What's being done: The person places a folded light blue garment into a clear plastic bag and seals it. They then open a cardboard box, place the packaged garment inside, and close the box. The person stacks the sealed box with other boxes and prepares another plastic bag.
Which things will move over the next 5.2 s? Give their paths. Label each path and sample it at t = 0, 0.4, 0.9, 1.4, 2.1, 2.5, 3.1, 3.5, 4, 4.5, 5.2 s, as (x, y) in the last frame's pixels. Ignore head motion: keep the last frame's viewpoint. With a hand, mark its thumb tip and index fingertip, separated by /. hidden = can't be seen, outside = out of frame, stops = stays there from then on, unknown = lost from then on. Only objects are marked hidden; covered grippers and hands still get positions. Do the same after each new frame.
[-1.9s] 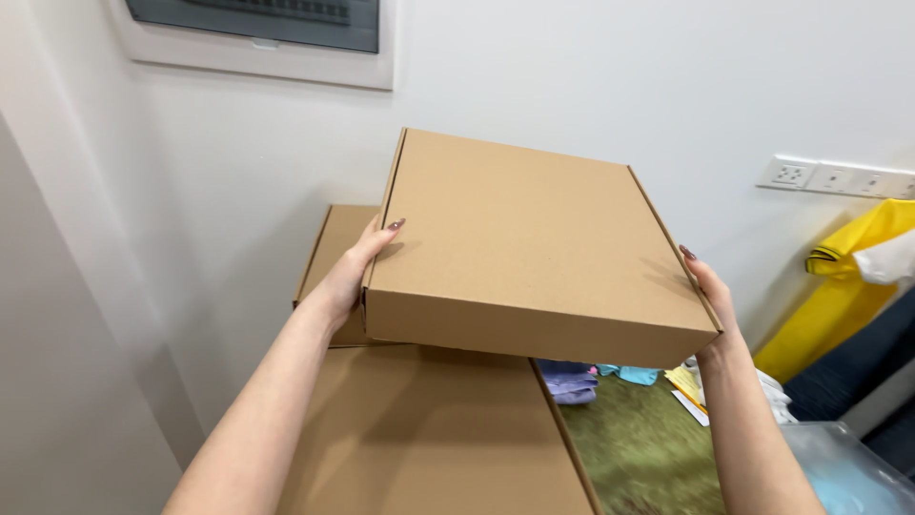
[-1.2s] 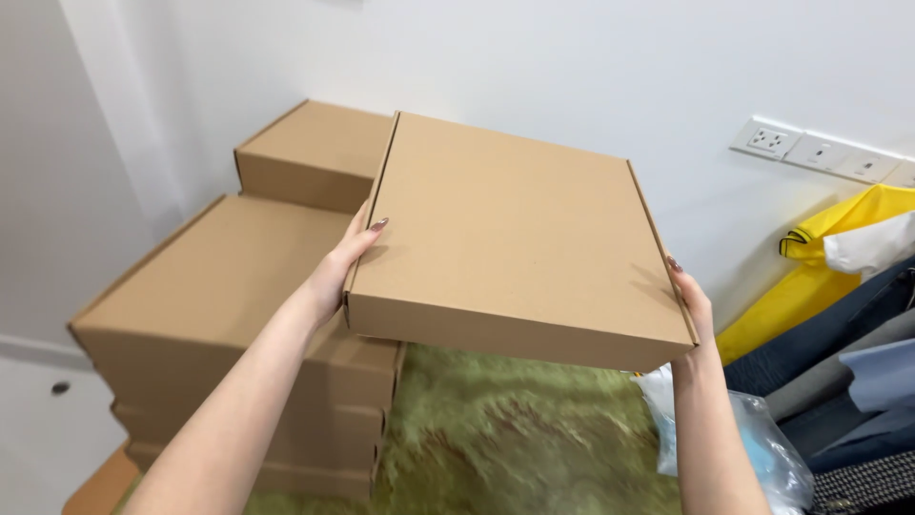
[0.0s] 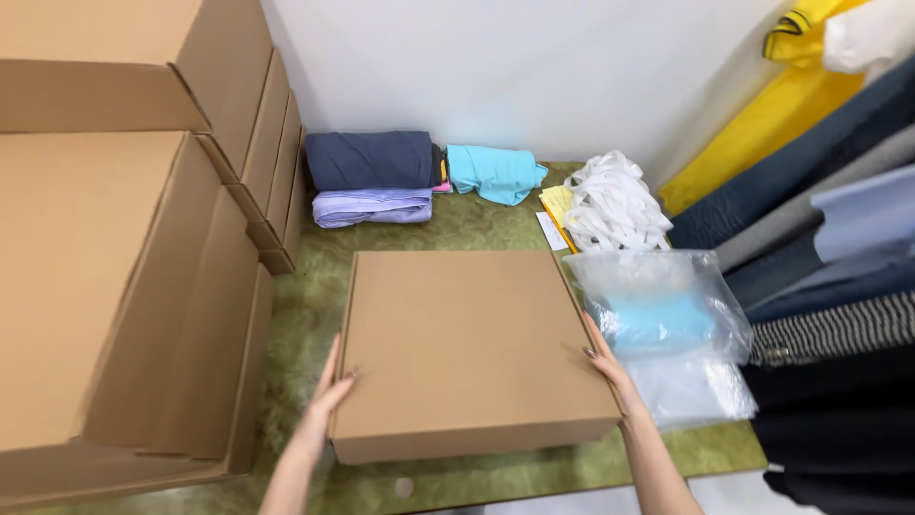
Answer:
brown cardboard mailer box: (469, 351) (449, 290) (454, 289) (452, 280) (456, 288) (457, 293) (457, 272) (459, 247) (455, 243) (442, 244) (441, 230)
left hand: (351, 372)/(337, 332) (355, 304)/(340, 299) (361, 346)/(355, 351) (353, 336)/(350, 347) (355, 339)/(355, 353) (374, 359)/(350, 390) (336, 229)/(291, 191) (393, 276)/(364, 250) (393, 325)/(373, 308) (396, 318)/(385, 303) (621, 296)/(573, 288)
right hand: (592, 357)/(585, 315) (544, 285)/(555, 266) (551, 325)/(553, 323) (541, 307)/(557, 319) (550, 317)/(567, 334) (544, 349)/(560, 357) (635, 200)/(626, 204) (574, 75)/(632, 34) (529, 89)/(562, 51) (590, 282)/(584, 272) (737, 307)/(760, 308)

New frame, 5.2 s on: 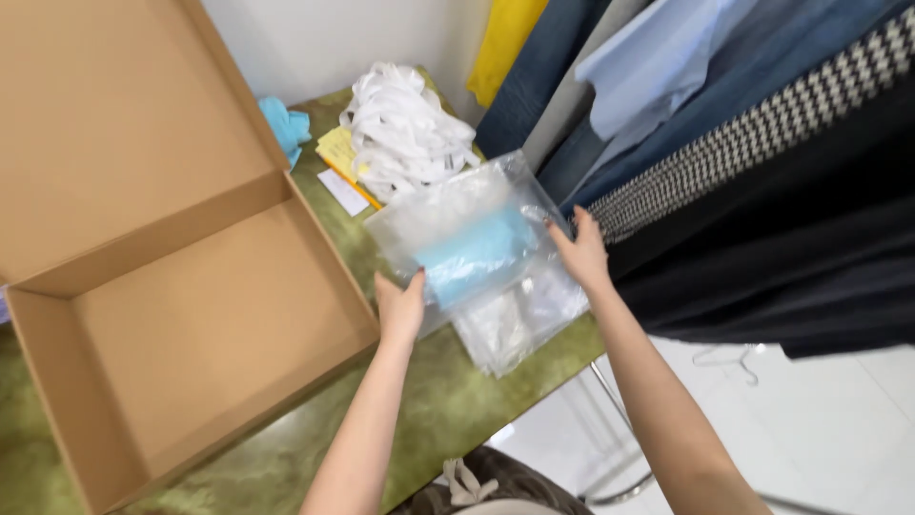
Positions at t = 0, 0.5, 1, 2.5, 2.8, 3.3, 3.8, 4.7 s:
brown cardboard mailer box: (179, 293) (179, 293) (179, 293) (179, 293) (179, 293) (179, 293) (189, 226) (178, 246)
light blue garment packaged in a clear bag: (472, 250) (497, 240) (490, 239) (183, 318) (138, 321) (188, 318) stops
left hand: (423, 269)/(378, 273) (438, 260)/(416, 275) (433, 261)/(421, 268) (110, 355)/(83, 360) (96, 349)/(6, 335) outside outside outside
right hand: (551, 222)/(576, 211) (538, 217)/(549, 220) (538, 226)/(539, 229) (283, 276)/(289, 263) (221, 274)/(240, 221) (233, 199)/(213, 163) (207, 57)/(232, 64) (263, 152)/(286, 173)

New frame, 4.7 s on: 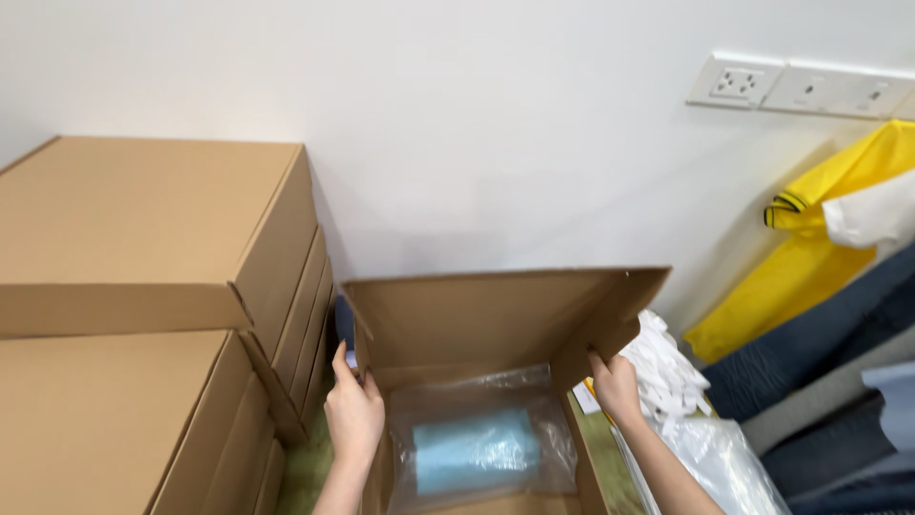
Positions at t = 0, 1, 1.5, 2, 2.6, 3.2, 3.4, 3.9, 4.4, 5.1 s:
brown cardboard mailer box: (483, 386) (488, 482) (490, 486) (489, 476) (485, 485) (483, 480) (484, 483) outside outside (518, 452)
left hand: (364, 377)/(343, 347) outside outside (453, 508)/(423, 466) (424, 403)/(402, 376) (395, 509)/(380, 470) outside/(371, 499) outside outside (380, 487)/(377, 464)
right hand: (593, 351)/(601, 369) outside outside (473, 505)/(486, 457) (482, 387)/(499, 361) (554, 478)/(597, 441) (575, 500)/(615, 465) outside outside (705, 424)/(700, 436)

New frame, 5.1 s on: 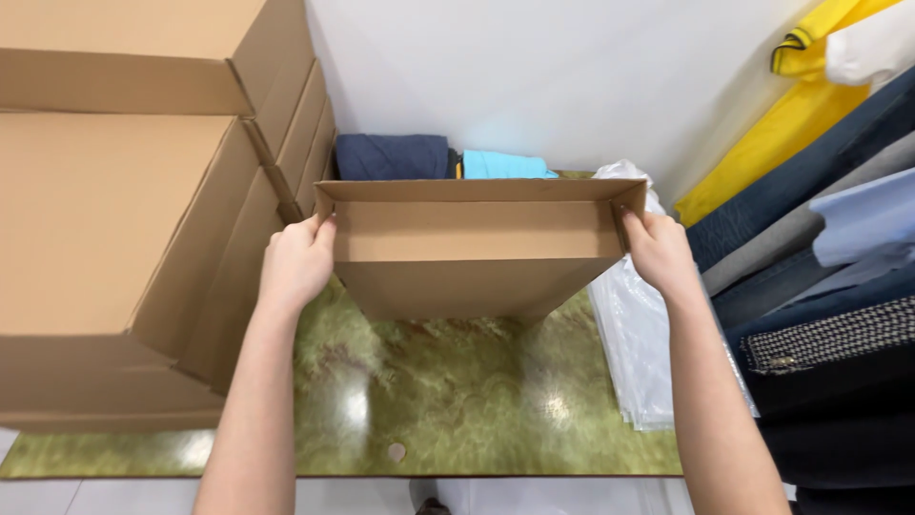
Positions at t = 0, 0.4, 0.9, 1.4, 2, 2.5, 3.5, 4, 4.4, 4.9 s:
brown cardboard mailer box: (472, 255) (467, 255) (467, 251) (468, 250) (469, 257) (479, 264) (480, 329) (468, 333) (473, 355) (469, 356)
left hand: (333, 222)/(335, 217) (331, 209)/(334, 226) (329, 195)/(325, 223) (330, 190)/(327, 216) (321, 185)/(335, 164) (435, 188)/(426, 181) (341, 325)/(325, 300) (418, 366)/(395, 335) (420, 288)/(402, 263) (375, 339)/(347, 310)
right hand: (622, 213)/(620, 230) (624, 201)/(624, 221) (623, 193)/(631, 217) (612, 184)/(620, 218) (604, 176)/(585, 170) (450, 192)/(450, 175) (565, 340)/(596, 299) (475, 380)/(495, 339) (460, 293)/(477, 263) (518, 334)/(564, 311)

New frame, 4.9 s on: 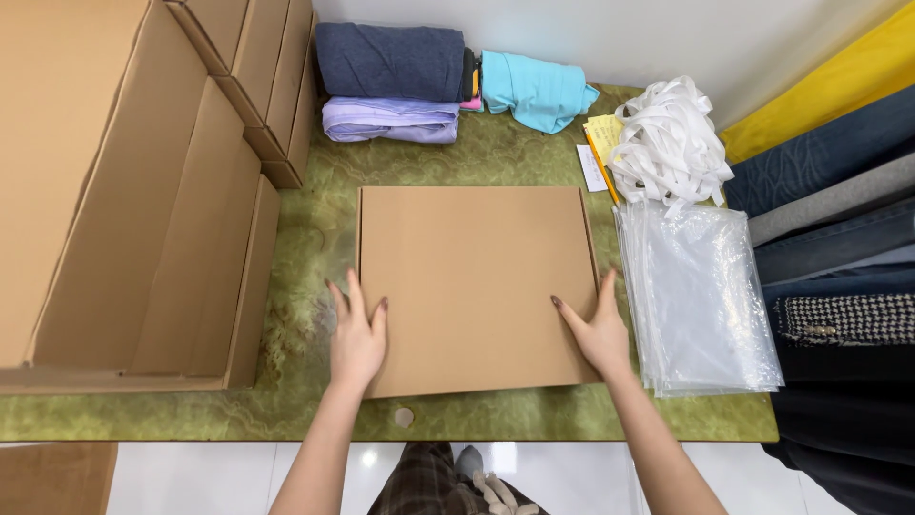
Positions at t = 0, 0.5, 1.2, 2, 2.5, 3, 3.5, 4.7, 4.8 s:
brown cardboard mailer box: (476, 289) (487, 298) (549, 182) (196, 81) (205, 84) (45, 65) (45, 65) hidden hidden
empty clear plastic bag: (698, 298) (698, 298) (698, 298) (698, 298) (698, 298) (698, 298) (698, 298) (719, 284) (721, 281)
left hand: (388, 303)/(352, 266) (390, 374)/(356, 325) (286, 480)/(262, 309) unknown
right hand: (555, 298)/(607, 269) (596, 379)/(617, 335) (813, 453)/(851, 331) outside outside (75, 303)/(116, 220) (503, 304)/(517, 271) (655, 300)/(664, 283) (657, 301)/(664, 287)

